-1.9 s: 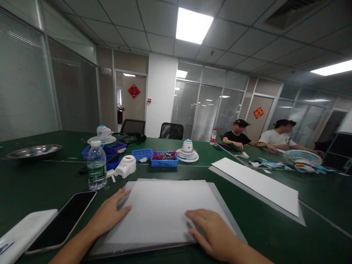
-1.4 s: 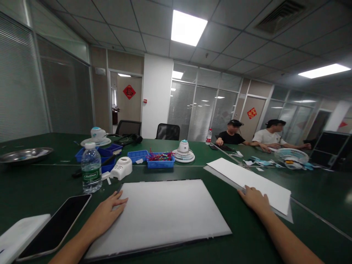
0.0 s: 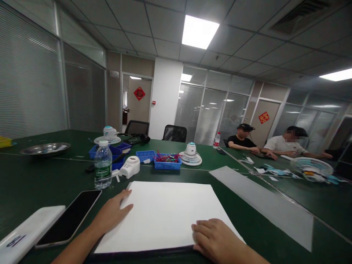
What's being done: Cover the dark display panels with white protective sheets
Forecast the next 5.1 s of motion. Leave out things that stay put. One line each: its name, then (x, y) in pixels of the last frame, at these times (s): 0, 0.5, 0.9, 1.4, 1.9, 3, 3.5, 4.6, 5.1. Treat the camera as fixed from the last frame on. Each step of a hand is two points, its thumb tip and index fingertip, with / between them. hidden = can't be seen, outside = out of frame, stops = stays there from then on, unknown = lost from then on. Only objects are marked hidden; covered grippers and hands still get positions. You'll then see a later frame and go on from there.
dark display panel: hidden hidden hidden hidden hidden hidden hidden (192, 207) (222, 201)
opaque white sheet: (169, 213) (169, 215) (169, 215) (169, 215) (169, 215) (169, 215) (176, 204) (189, 196) hidden
translucent film sheet: (261, 199) (262, 198) (262, 201) (255, 198) (183, 215) (171, 212) (175, 204) (188, 197) hidden
left hand: (131, 204)/(130, 191) (127, 204)/(132, 192) (129, 205)/(131, 194) (130, 204)/(132, 194) (129, 194)/(130, 191) (133, 203)/(134, 194) (122, 210)/(135, 194) (134, 201)/(135, 188) (133, 205)/(136, 193)
right hand: (195, 252)/(195, 241) (248, 200)/(251, 198) (240, 199)/(247, 202) (242, 194)/(243, 199) (200, 244)/(192, 219) (195, 247)/(188, 239) (214, 234)/(205, 232) (224, 207)/(218, 204) unknown

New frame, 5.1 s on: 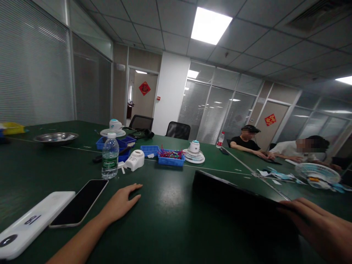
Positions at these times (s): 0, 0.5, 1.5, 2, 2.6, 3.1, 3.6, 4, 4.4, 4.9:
dark display panel: (227, 198) (252, 195) (185, 220) (176, 212) (176, 212) (176, 212) (176, 212) (176, 212) hidden hidden
translucent film sheet: hidden hidden (264, 188) (259, 191) (265, 201) (267, 207) (259, 203) (189, 205) (177, 213) (174, 213)
left hand: (140, 195)/(142, 185) (139, 194)/(142, 185) (133, 180)/(138, 180) (144, 195)/(145, 189) (144, 196)/(145, 190) (143, 196)/(145, 190) (144, 195)/(145, 190) (141, 184)/(141, 180) (137, 200)/(145, 187) (140, 196)/(143, 189)

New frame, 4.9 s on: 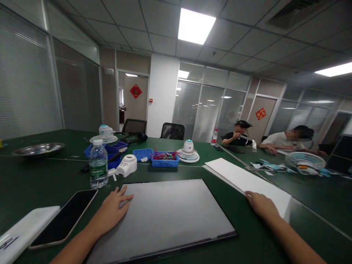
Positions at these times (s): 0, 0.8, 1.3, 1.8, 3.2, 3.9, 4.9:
opaque white sheet: (249, 183) (224, 175) (172, 202) (166, 214) stops
translucent film sheet: hidden (249, 189) (249, 189) (249, 189) (167, 210) (166, 215) hidden
translucent film sheet: (247, 192) (247, 192) (247, 192) (247, 192) (247, 192) (248, 187) (162, 208)
left hand: (129, 203)/(133, 196) (129, 202)/(133, 191) (120, 188)/(127, 185) (128, 205)/(131, 190) (124, 191)/(129, 187) (119, 211)/(127, 188) (129, 199)/(126, 187)
right hand: (248, 196)/(247, 193) (232, 190)/(233, 192) (207, 229)/(200, 227) (217, 209)/(209, 201) (203, 239)/(192, 230) (242, 195)/(245, 190) (200, 241)/(191, 227)

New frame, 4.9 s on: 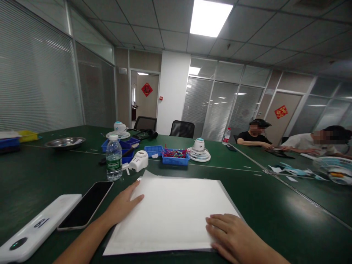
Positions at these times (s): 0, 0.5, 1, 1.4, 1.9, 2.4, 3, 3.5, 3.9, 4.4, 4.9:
dark display panel: hidden hidden hidden hidden (189, 227) (195, 227) (239, 195) (282, 198) (277, 196) (240, 208) (199, 222)
opaque white sheet: (176, 213) (176, 213) (176, 213) (182, 211) (189, 200) (192, 201) hidden hidden hidden hidden (299, 201)
translucent film sheet: (179, 209) (176, 213) (179, 213) (183, 211) (189, 200) (193, 202) hidden hidden hidden hidden (300, 198)
left hand: (142, 194)/(139, 182) (135, 203)/(140, 183) (142, 200)/(144, 186) (142, 196)/(145, 187) (144, 202)/(149, 186) (138, 202)/(151, 188) (147, 192)/(147, 177) (143, 190)/(144, 182) (142, 192)/(145, 186) (143, 191)/(148, 189) (145, 188)/(150, 191)
right hand: (217, 247)/(206, 230) (220, 254)/(207, 233) (214, 257)/(202, 224) (219, 259)/(210, 252) (238, 241)/(223, 236) (234, 228)/(227, 220) (276, 206)/(268, 196) (312, 197)/(308, 193) (306, 200)/(297, 190) unknown

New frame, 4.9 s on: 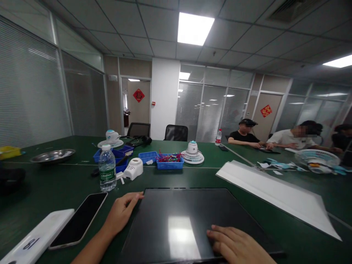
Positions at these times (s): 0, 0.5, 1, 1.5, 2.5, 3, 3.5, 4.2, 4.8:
dark display panel: (191, 221) (177, 210) (177, 210) (177, 210) hidden hidden hidden hidden hidden
opaque white sheet: (272, 191) (272, 191) (272, 191) (272, 191) (272, 191) (272, 191) (272, 191) (267, 196) (188, 204)
translucent film sheet: hidden hidden hidden (272, 191) (268, 200) (222, 196) (186, 206) (157, 236) (157, 236)
translucent film sheet: (272, 189) (270, 188) (249, 187) (187, 200) (174, 210) (174, 210) hidden hidden hidden
left hand: (140, 195)/(144, 197) (144, 202)/(146, 200) (141, 199)/(142, 196) (134, 190)/(137, 185) (140, 202)/(142, 193) (139, 198)/(143, 190) (143, 208)/(144, 193) (138, 210)/(144, 197) (139, 199)/(141, 192)

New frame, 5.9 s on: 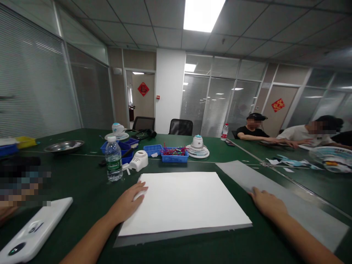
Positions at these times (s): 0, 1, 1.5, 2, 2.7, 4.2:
opaque white sheet: (183, 201) (183, 201) (183, 200) (180, 200) (180, 199) (190, 191)
translucent film sheet: hidden (188, 204) (184, 202) (180, 200) (180, 200) (190, 191)
left hand: (144, 196)/(147, 188) (144, 192)/(144, 181) (144, 198)/(148, 186) (141, 196)/(146, 186) (142, 196)/(147, 187) (144, 198)/(153, 186)

